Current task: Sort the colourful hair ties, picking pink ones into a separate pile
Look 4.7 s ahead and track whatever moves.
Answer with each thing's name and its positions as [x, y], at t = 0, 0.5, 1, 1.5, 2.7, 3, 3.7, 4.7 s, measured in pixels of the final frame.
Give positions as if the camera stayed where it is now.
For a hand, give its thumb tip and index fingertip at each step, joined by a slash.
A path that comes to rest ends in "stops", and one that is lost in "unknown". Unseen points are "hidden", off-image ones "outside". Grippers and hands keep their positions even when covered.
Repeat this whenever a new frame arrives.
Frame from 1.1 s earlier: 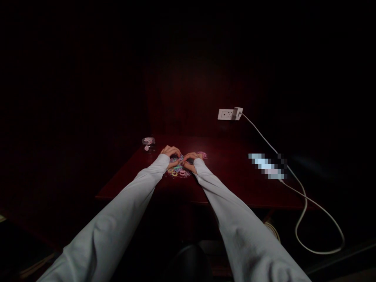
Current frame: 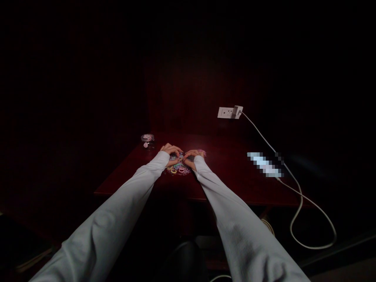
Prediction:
right hand: [183, 160]/[183, 158] [183, 160]/[183, 159] [183, 160]/[183, 160] [183, 161]/[184, 160] [183, 159]/[185, 159] [184, 158]/[185, 158] [183, 156]/[184, 157] [182, 151]/[183, 154]

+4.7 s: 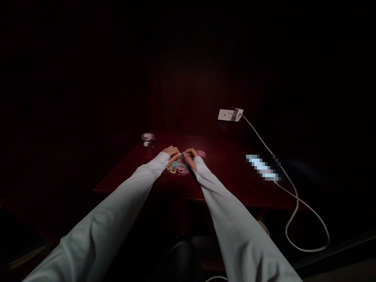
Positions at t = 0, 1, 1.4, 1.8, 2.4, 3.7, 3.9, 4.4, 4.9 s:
right hand: [182, 151]/[183, 154] [181, 154]/[183, 161] [182, 153]/[183, 160] [182, 154]/[186, 161] [181, 155]/[183, 162] stops

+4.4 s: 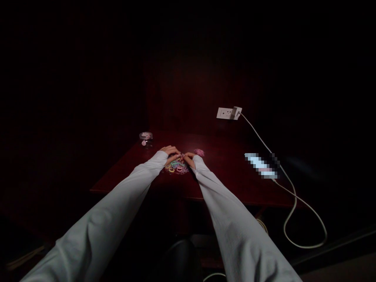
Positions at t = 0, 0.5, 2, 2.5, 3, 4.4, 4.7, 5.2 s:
pink hair tie: hidden hidden [182, 155] [181, 152] [182, 151] [200, 149] [207, 150] hidden
left hand: [179, 154]/[180, 157] [179, 155]/[179, 158] [177, 155]/[176, 158] [170, 151]/[169, 153] [168, 149]/[167, 152] [175, 151]/[174, 153] [168, 149]/[169, 151] [168, 151]/[169, 153]
right hand: [179, 153]/[180, 160] [179, 154]/[180, 161] [179, 153]/[183, 160] [183, 151]/[188, 158] [186, 148]/[190, 157] [200, 147]/[200, 151] [208, 148]/[207, 152] [208, 152]/[208, 155]

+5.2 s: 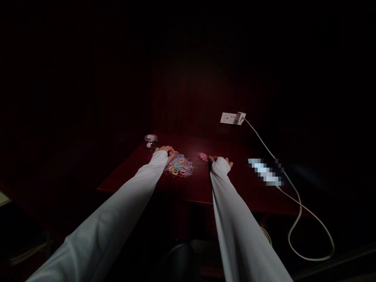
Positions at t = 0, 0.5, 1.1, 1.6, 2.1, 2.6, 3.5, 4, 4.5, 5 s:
left hand: [171, 153]/[172, 155] [177, 156]/[174, 156] [180, 159]/[175, 157] [181, 167]/[177, 159] [179, 157]/[175, 158] [178, 153]/[176, 154] [175, 159]/[178, 155] [179, 161]/[178, 162] [181, 157]/[179, 159] [182, 156]/[180, 158]

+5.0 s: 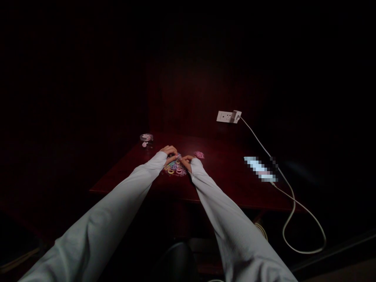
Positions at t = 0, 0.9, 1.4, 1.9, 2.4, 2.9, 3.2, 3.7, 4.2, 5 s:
right hand: [177, 155]/[180, 162] [177, 160]/[178, 162] [177, 169]/[178, 162] [177, 168]/[177, 167] [177, 163]/[178, 164] [178, 158]/[181, 162] [178, 155]/[182, 161] [181, 152]/[183, 158] [179, 153]/[183, 159] [178, 159]/[181, 163]

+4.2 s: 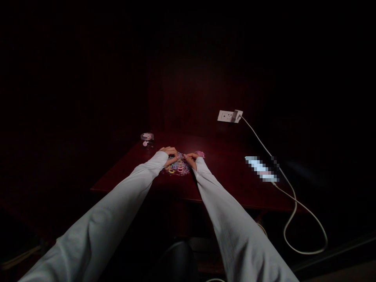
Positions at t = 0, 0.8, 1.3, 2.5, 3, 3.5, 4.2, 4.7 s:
right hand: [180, 152]/[184, 158] [178, 158]/[182, 162] [179, 155]/[181, 163] [179, 156]/[184, 163] [181, 156]/[186, 161] [190, 156]/[191, 160] [182, 155]/[183, 162] [181, 157]/[181, 161]

